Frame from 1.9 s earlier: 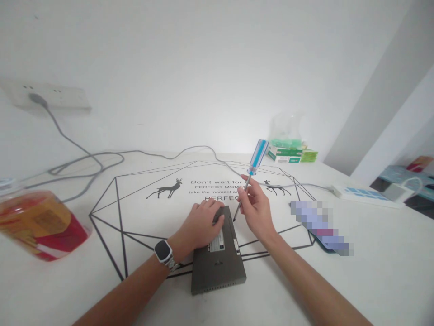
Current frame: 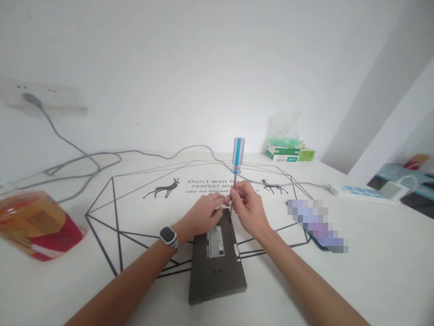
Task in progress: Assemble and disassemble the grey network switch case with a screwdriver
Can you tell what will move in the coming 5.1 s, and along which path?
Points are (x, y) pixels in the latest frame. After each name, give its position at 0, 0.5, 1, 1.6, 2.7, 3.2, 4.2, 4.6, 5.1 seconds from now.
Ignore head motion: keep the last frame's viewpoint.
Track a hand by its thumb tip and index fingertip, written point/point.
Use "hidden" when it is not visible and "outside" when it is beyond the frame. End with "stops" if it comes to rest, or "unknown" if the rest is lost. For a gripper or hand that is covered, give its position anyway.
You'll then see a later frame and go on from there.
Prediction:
grey network switch base with circuit board: (216, 252) (220, 254) (214, 241) stops
left hand: (222, 212)/(229, 208) (237, 305)/(233, 212) (221, 216)/(218, 198) (228, 203)/(231, 205) (229, 204)/(234, 204) (232, 206)/(234, 210) stops
right hand: (231, 190)/(233, 193) (232, 189)/(234, 194) (233, 189)/(230, 188) (232, 189)/(226, 190) (231, 188)/(231, 190) (231, 188)/(228, 186) (228, 190)/(229, 188) (230, 191)/(227, 193) (231, 190)/(225, 188)

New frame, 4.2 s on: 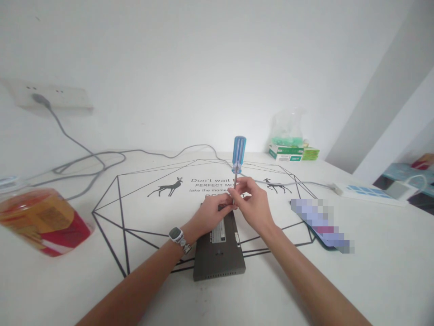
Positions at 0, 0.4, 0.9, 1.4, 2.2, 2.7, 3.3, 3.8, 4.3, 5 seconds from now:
blue-handled screwdriver: (237, 171) (236, 169) (239, 169) (253, 171) (259, 176) (263, 177) (261, 177) (248, 190) (246, 211) (250, 226)
grey network switch base with circuit board: (218, 238) (219, 237) (219, 238) (218, 237) (219, 238) (219, 238) (219, 238) (219, 238) (221, 236) (222, 218)
left hand: (236, 205)/(236, 208) (235, 205)/(237, 208) (234, 205)/(238, 208) (227, 213)/(231, 207) (226, 212)/(225, 212) (214, 202)/(216, 204) (190, 208)/(192, 212) (208, 212)/(206, 205) (210, 209)/(210, 206) (209, 183)/(202, 191)
right hand: (232, 188)/(232, 186) (233, 189)/(230, 191) (235, 188)/(228, 186) (241, 185)/(238, 183) (246, 184)/(245, 184) (249, 183)/(249, 183) (248, 184)/(249, 184) (244, 190)/(247, 200) (245, 215)/(247, 215) (226, 205)/(233, 202)

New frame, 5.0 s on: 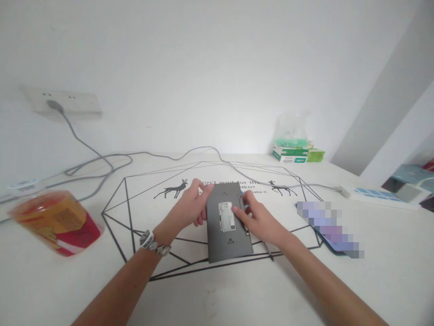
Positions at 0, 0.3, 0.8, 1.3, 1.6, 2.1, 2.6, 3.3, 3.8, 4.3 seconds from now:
blue-handled screwdriver: (256, 226) (256, 226) (256, 226) (256, 226) (256, 226) (256, 226) (256, 226) (256, 226) (256, 226) (251, 211)
grey network switch base with circuit board: (228, 221) (227, 209) (218, 219) (229, 224) (229, 224) (216, 223) (233, 242) (235, 249) (235, 248) (239, 250)
grey metal switch cover: hidden hidden (216, 213) (230, 222) (230, 223) (239, 211) (253, 178) (209, 193) (218, 195) (212, 195)
left hand: (214, 185)/(207, 193) (200, 172)/(202, 181) (208, 180)/(210, 185) (224, 198)/(220, 185) (226, 199)/(220, 185) (215, 186)/(214, 190) (228, 205)/(225, 207) (218, 215)/(217, 211) (217, 215)/(218, 214) (220, 217)/(223, 219)
right hand: (232, 207)/(238, 205) (233, 202)/(239, 190) (231, 214)/(231, 191) (231, 213)/(232, 218) (233, 211)/(235, 221) (245, 193)/(244, 210) (265, 171)/(254, 173) (220, 196)/(216, 196) (240, 198)/(241, 198) (244, 206)/(250, 210)

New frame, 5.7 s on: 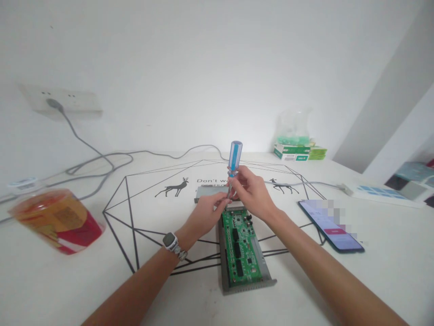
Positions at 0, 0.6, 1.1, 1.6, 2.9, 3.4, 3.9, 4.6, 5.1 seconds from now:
right hand: (229, 179)/(227, 174) (228, 180)/(225, 176) (227, 181)/(223, 176) (222, 175)/(228, 175) (224, 175)/(231, 177) (224, 173)/(228, 174) (223, 173)/(223, 175) (222, 178)/(226, 180) (223, 183)/(222, 190)

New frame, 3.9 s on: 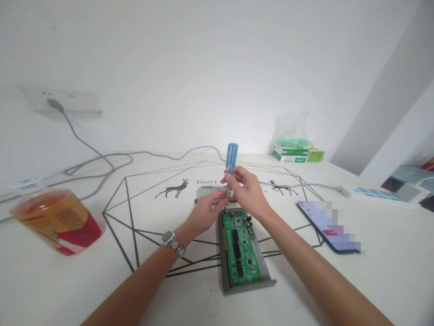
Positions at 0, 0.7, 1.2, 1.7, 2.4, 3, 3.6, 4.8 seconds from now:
left hand: (228, 199)/(234, 197) (230, 200)/(233, 202) (232, 197)/(231, 202) (235, 198)/(233, 203) (228, 200)/(231, 197) (231, 201)/(228, 210) (232, 203)/(232, 202) (228, 203)/(229, 205)
right hand: (224, 174)/(224, 176) (223, 179)/(227, 181) (223, 184)/(223, 191) (221, 182)/(227, 183) (227, 181)/(225, 185) (220, 183)/(226, 184) (227, 184)/(226, 189) (225, 184)/(223, 184)

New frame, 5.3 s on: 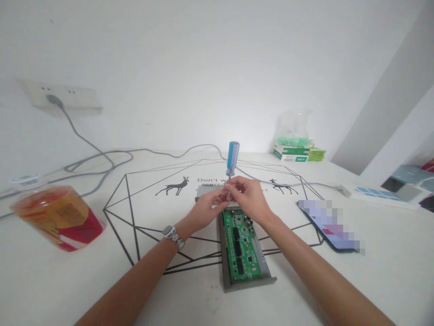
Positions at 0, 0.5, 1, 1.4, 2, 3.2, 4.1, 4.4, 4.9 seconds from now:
blue-handled screwdriver: (230, 175) (229, 174) (230, 173) (232, 174) (239, 170) (274, 205) (275, 209) (274, 208) (272, 206)
left hand: (230, 203)/(230, 202) (231, 201)/(227, 201) (229, 203)/(230, 204) (224, 201)/(227, 201) (218, 196)/(223, 199) (228, 217)/(229, 219) (226, 214)/(227, 214) (228, 212)/(228, 215) (228, 205)/(228, 209)
right hand: (225, 184)/(225, 189) (224, 186)/(230, 189) (227, 186)/(225, 185) (227, 188)/(227, 196) (232, 184)/(227, 185) (252, 204)/(263, 205) (253, 203)/(264, 205) (252, 204)/(263, 205) (251, 200)/(257, 204)

